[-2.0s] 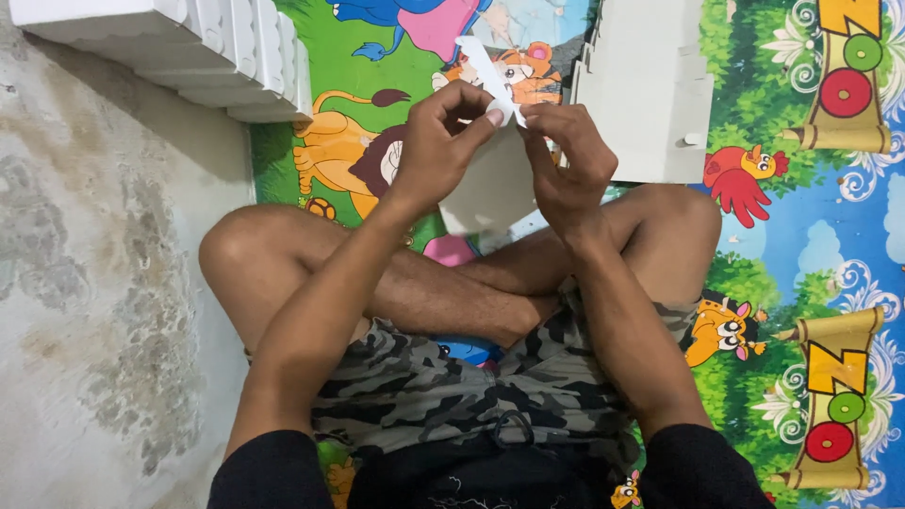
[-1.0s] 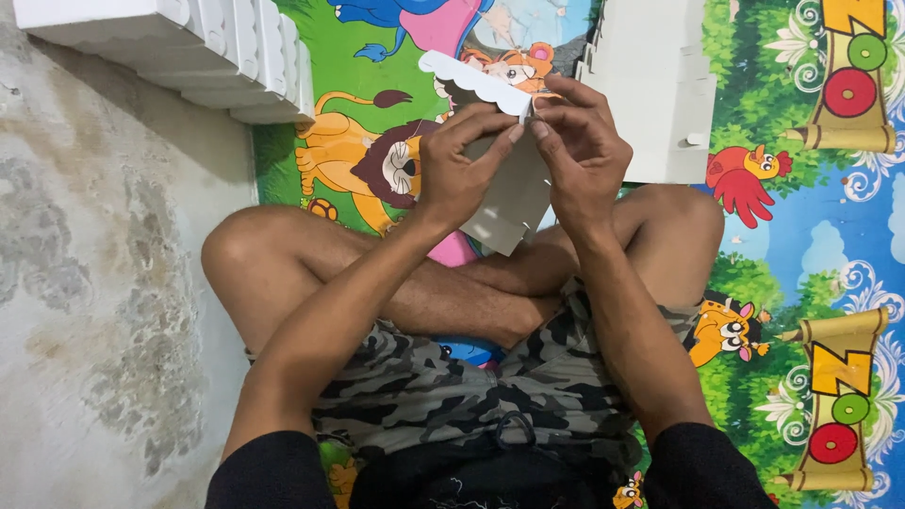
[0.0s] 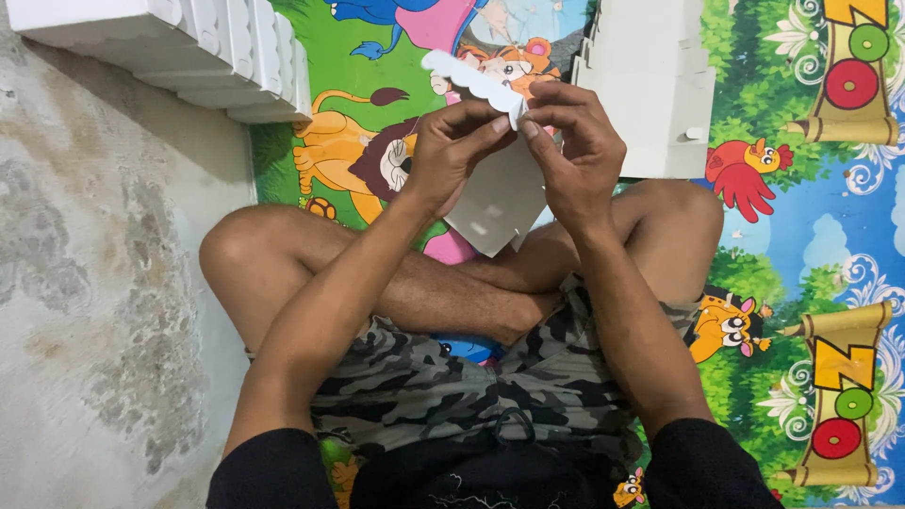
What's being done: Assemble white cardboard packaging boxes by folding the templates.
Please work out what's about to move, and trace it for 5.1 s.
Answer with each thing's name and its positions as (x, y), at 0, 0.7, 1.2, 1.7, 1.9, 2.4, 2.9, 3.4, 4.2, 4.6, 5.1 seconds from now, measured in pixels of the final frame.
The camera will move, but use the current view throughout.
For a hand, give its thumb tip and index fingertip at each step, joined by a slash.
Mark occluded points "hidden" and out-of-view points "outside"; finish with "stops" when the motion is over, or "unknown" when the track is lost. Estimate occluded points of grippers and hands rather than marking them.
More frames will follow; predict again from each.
white cardboard box template with scalloped edges: (499, 158) (496, 158) (497, 158) (493, 161) (493, 164) (493, 170) (486, 169) (526, 156) (503, 210) (496, 210) (496, 227)
left hand: (506, 122)/(508, 117) (507, 125)/(513, 124) (504, 129)/(503, 123) (508, 142)/(493, 130) (510, 147)/(496, 136) (513, 145)/(518, 128) (505, 129)/(506, 130) (491, 101)/(457, 106) (490, 114)/(473, 137) (480, 122)/(473, 139) (500, 130)/(520, 112)
right hand: (526, 119)/(528, 117) (529, 118)/(533, 114) (524, 129)/(517, 124) (513, 141)/(515, 133) (516, 144)/(520, 136) (511, 154)/(530, 107) (496, 146)/(508, 98) (654, 98)/(663, 67) (582, 107)/(572, 82) (585, 102)/(606, 69) (532, 121)/(538, 107)

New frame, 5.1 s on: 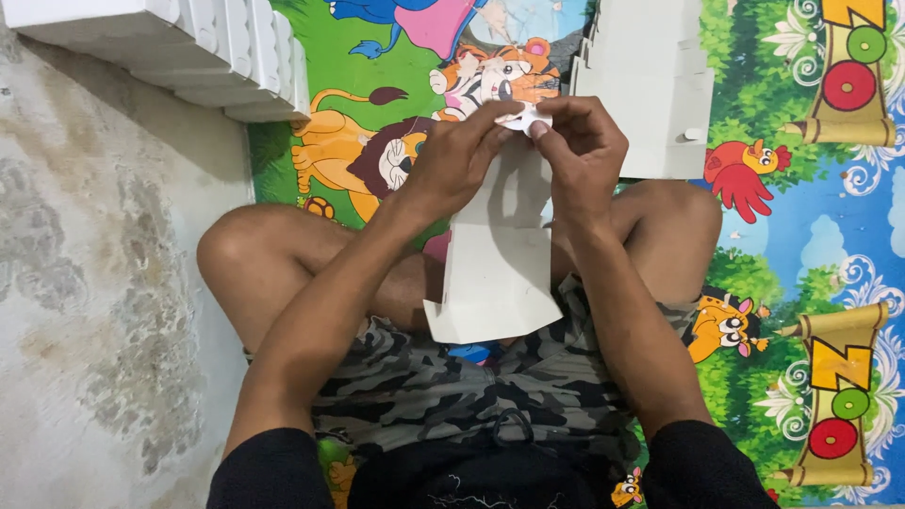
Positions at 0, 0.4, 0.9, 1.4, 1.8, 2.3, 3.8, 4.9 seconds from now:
left hand: (502, 129)/(523, 111) (512, 124)/(512, 128) (509, 126)/(501, 127) (514, 126)/(507, 130) (510, 125)/(510, 128) (508, 120)/(505, 117) (518, 131)/(516, 98) (542, 164)/(549, 119)
right hand: (534, 120)/(540, 106) (532, 116)/(543, 111) (510, 127)/(524, 125) (517, 126)/(532, 132) (512, 129)/(522, 132) (515, 127)/(524, 119) (522, 126)/(524, 128) (579, 124)/(568, 132)

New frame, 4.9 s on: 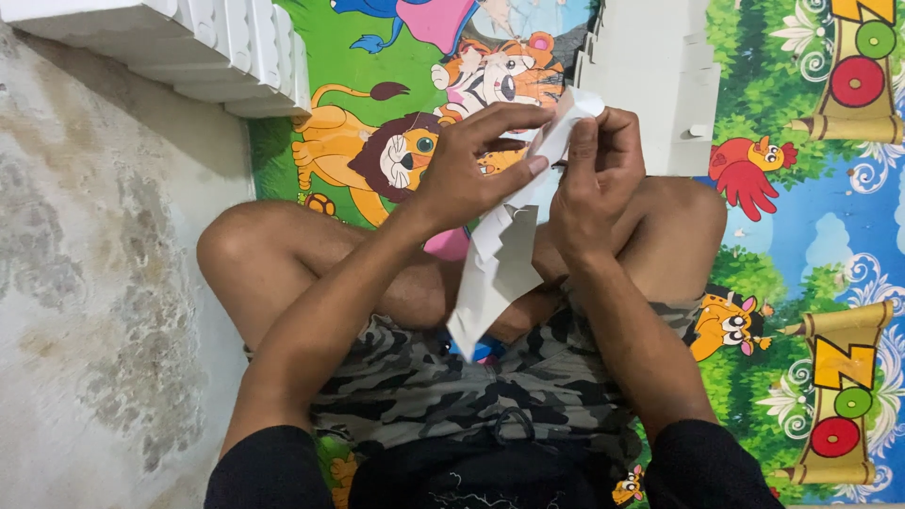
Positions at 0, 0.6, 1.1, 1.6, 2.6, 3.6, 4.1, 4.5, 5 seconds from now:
white cardboard box template with scalloped edges: (515, 219) (497, 170) (512, 183) (510, 196) (502, 168) (531, 65) (456, 79) (472, 109) (471, 124)
left hand: (546, 160)/(555, 114) (465, 72)/(471, 51) (499, 100)/(493, 121) (487, 98)/(502, 60) (473, 87)/(471, 44) (525, 147)/(539, 106) (479, 91)/(475, 69) (472, 89)/(467, 90) (511, 122)/(520, 102)
right hand: (585, 120)/(574, 128) (658, 76)/(621, 57) (583, 100)/(572, 119) (593, 101)/(587, 67) (541, 127)/(545, 126) (599, 98)/(594, 74) (519, 120)/(528, 96) (544, 111)/(545, 112) (536, 113)/(534, 105)

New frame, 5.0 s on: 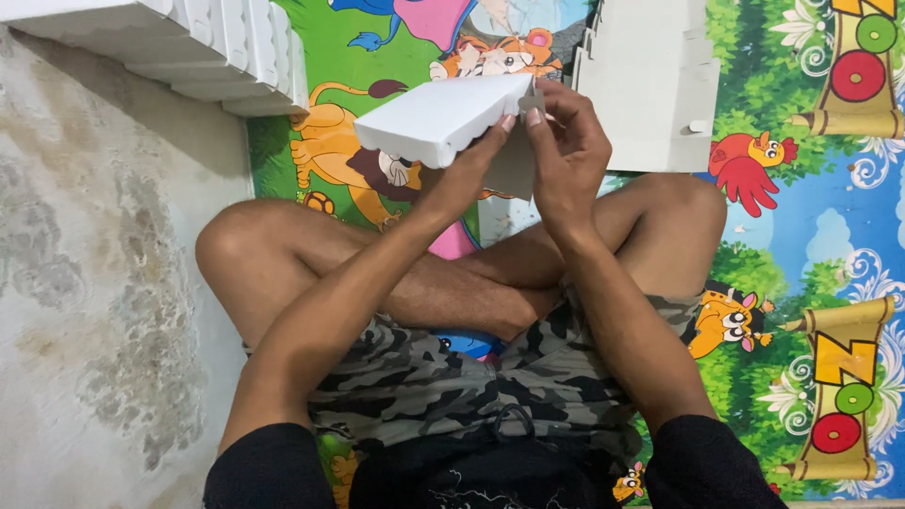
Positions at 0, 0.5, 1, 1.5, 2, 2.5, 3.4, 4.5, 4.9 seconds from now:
left hand: (510, 121)/(519, 102) (496, 135)/(501, 125) (448, 159)/(456, 146) (436, 189)/(444, 172) (432, 198)/(441, 177) (431, 202)/(442, 178) (493, 127)/(504, 98) (440, 170)/(442, 139) (433, 196)/(436, 167)

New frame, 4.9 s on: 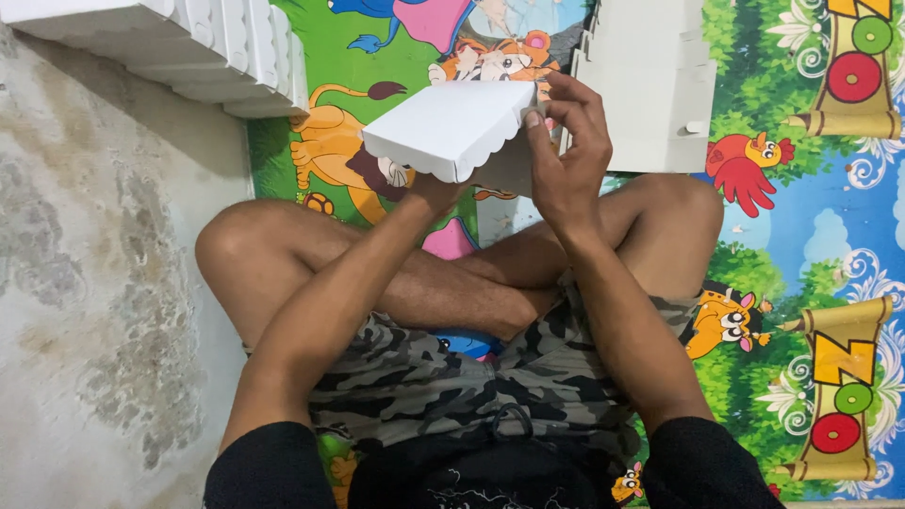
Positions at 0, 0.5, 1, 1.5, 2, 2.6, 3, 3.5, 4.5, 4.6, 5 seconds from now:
white cardboard box template with scalloped edges: (467, 133) (457, 121) (454, 134) (450, 147) (447, 126) (450, 142) (469, 108) (460, 116) (443, 114) stops
left hand: (431, 201)/(433, 171) (426, 208)/(429, 178) (428, 210)/(429, 181) (428, 210)/(430, 183) (427, 209)/(428, 182) (478, 157)/(470, 133) (499, 139)/(486, 117) (509, 135)/(497, 116) (488, 139)/(495, 135) (494, 127)/(498, 110) (495, 117)/(503, 113)
right hand: (534, 113)/(532, 115) (525, 116)/(516, 105) (519, 124)/(526, 116) (521, 129)/(521, 125) (515, 136)/(533, 134) (511, 146)/(535, 140) (538, 134)/(550, 129) (510, 140)/(528, 136) (489, 128)/(517, 124) (494, 129)/(513, 122) (518, 117)/(515, 109)

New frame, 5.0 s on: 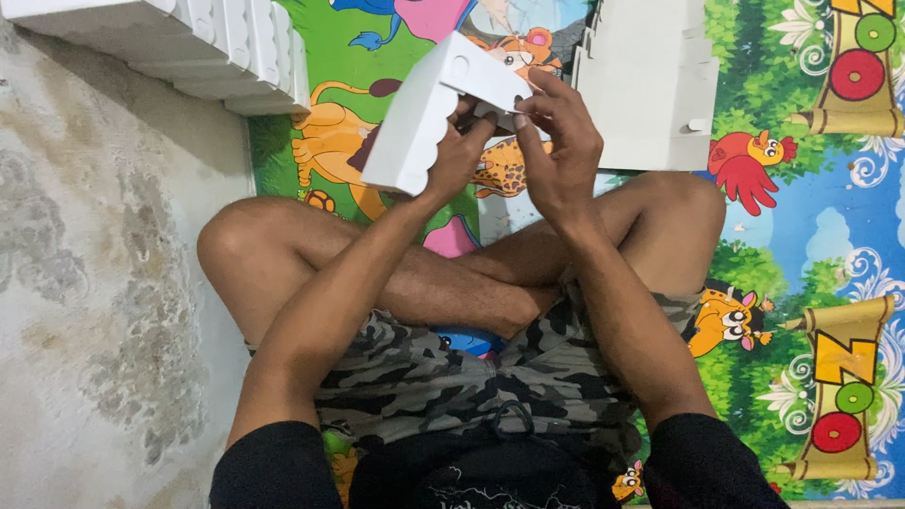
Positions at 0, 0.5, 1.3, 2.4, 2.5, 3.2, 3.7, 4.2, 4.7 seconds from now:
white cardboard box template with scalloped edges: (438, 110) (446, 105) (451, 102) (436, 108) (436, 107) (470, 54) (460, 59) (467, 71) (509, 90)
left hand: (498, 114)/(506, 110) (503, 117)/(505, 86) (508, 128)/(512, 98) (512, 119)/(517, 92) (511, 122)/(517, 94) (522, 130)/(524, 120) (506, 115)/(510, 109) (465, 124)/(473, 94) (464, 109)/(457, 119)
right hand: (521, 115)/(518, 106) (529, 110)/(525, 105) (531, 111)/(525, 108) (522, 126)/(522, 112) (523, 130)/(523, 120) (515, 127)/(550, 105) (502, 133)/(520, 91) (545, 115)/(518, 97) (610, 76)/(562, 83)

